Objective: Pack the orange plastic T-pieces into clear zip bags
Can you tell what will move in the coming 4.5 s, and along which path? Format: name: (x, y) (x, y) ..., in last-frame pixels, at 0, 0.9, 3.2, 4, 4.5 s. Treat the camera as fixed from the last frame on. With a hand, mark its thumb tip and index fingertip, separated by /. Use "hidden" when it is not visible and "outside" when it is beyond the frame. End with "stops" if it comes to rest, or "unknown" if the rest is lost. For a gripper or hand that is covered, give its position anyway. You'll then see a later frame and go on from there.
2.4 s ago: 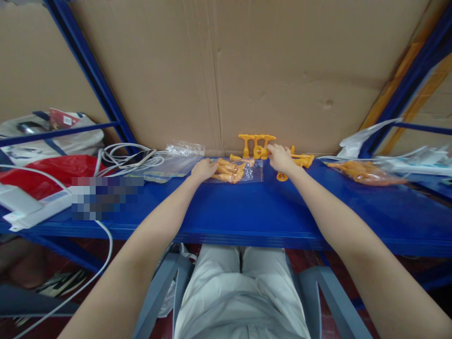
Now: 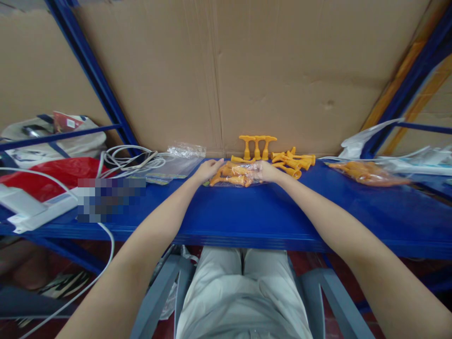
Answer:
clear zip bag with orange T-pieces: (234, 174) (238, 176) (236, 182) (239, 181) (241, 185)
left hand: (223, 159)/(221, 169) (231, 166)/(233, 168) (223, 167)/(223, 168) (232, 164)/(229, 165) (228, 168)/(229, 166)
right hand: (246, 177)/(247, 176) (250, 170)/(254, 169) (258, 167)/(257, 166) stops

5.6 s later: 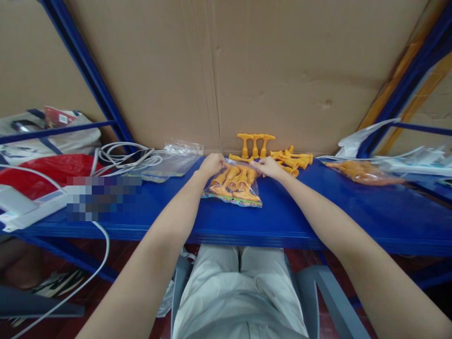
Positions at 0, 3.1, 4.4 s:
clear zip bag with orange T-pieces: (234, 184) hidden (369, 166)
left hand: (219, 166)/(223, 170) (213, 161)/(220, 161) (197, 162)/(192, 156)

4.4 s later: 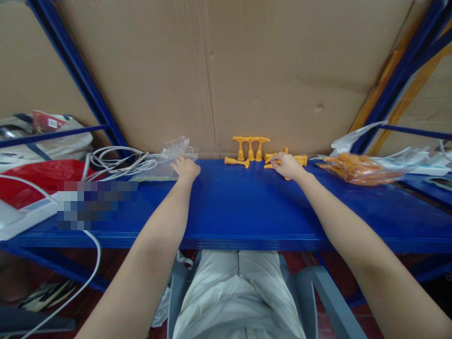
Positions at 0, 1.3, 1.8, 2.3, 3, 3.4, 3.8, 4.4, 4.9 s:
clear zip bag with colorful header: (174, 158) (217, 172) (211, 173) (212, 166) (222, 166) (226, 166) (234, 169) (237, 168) (242, 174)
orange plastic T-piece: (280, 169) hidden (264, 156) (258, 170) (253, 171) (254, 169) (250, 169) (243, 169) (241, 173)
left hand: (193, 166)/(188, 159) (217, 182)/(221, 187) (226, 177)/(239, 175) (233, 171)/(237, 173) (242, 170)/(245, 173) (250, 166)/(252, 169) (259, 168)/(265, 170) (215, 163)/(215, 166) (222, 175)/(222, 172)

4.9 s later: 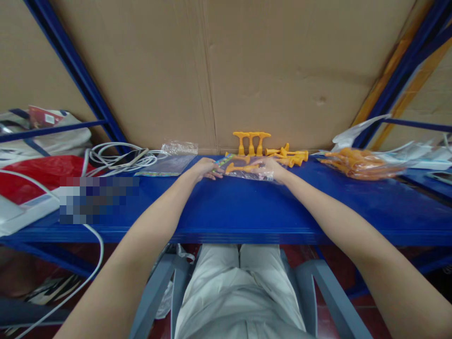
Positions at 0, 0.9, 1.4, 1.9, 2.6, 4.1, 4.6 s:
clear zip bag with colorful header: (242, 169) (239, 168) (232, 168) (231, 169) (232, 169) (236, 173) (239, 174)
orange plastic T-piece: (242, 169) (230, 173) (219, 172) (220, 172) (221, 174) (224, 176) (226, 178)
orange plastic T-piece: (282, 162) (282, 162) (279, 159) (280, 161) (267, 162) (250, 169) (247, 172)
left hand: (222, 170)/(222, 168) (225, 168)/(224, 168) (211, 167)/(213, 165) (217, 164)/(211, 154) (218, 166)/(216, 162) (223, 169)/(222, 164) (227, 170)/(224, 164)
right hand: (247, 171)/(248, 170) (246, 178)/(239, 171) (273, 157)/(269, 160) (283, 167)/(288, 161) (273, 163)/(272, 158) (255, 168)/(258, 168) (253, 174)/(255, 171)

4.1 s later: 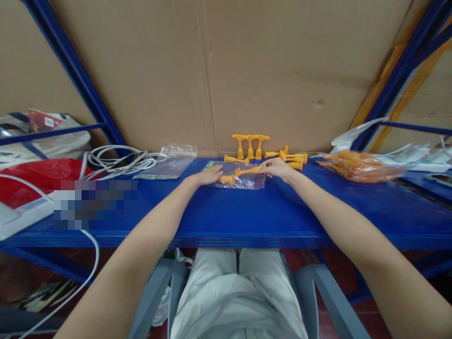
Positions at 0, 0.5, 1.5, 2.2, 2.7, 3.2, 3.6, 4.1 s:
clear zip bag with colorful header: (236, 175) (238, 176) (245, 178) (241, 173) (228, 173) (228, 173) (230, 175) (240, 176)
orange plastic T-piece: (223, 179) (226, 181) (235, 185) (230, 181) (218, 179) (219, 179) (219, 180) (229, 182)
orange plastic T-piece: (249, 171) (246, 174) (240, 172) (234, 168) (224, 168) (224, 168) (225, 169) (232, 170)
orange plastic T-piece: (292, 166) (292, 166) (292, 166) (284, 163) (279, 171) (264, 175) (252, 168) (255, 159)
left hand: (222, 171)/(221, 166) (226, 172)/(224, 166) (236, 175)/(234, 168) (229, 172)/(227, 165) (218, 172)/(217, 165) (220, 168)/(221, 166) (221, 170)/(222, 167) (227, 167)/(229, 166)
right hand: (254, 171)/(257, 171) (252, 177)/(254, 173) (245, 174)/(244, 169) (277, 159)/(272, 155) (278, 164)/(276, 166) (272, 174)/(266, 173) (262, 169)/(258, 170) (264, 164)/(259, 163)

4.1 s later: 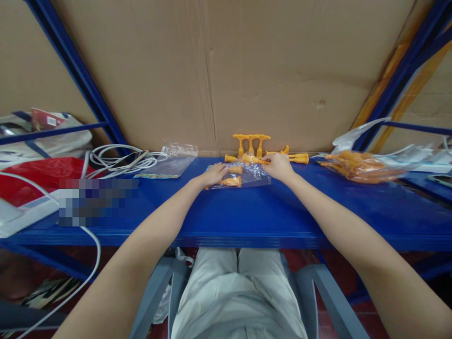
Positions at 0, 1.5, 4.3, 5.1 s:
orange plastic T-piece: (255, 159) (249, 169) (243, 168) (236, 170)
left hand: (228, 166)/(229, 165) (231, 167)/(228, 161) (235, 157)/(229, 154) (227, 161)/(228, 159)
right hand: (264, 164)/(260, 163) (261, 171)/(257, 164) (245, 172)/(249, 174) (240, 178)/(232, 170)

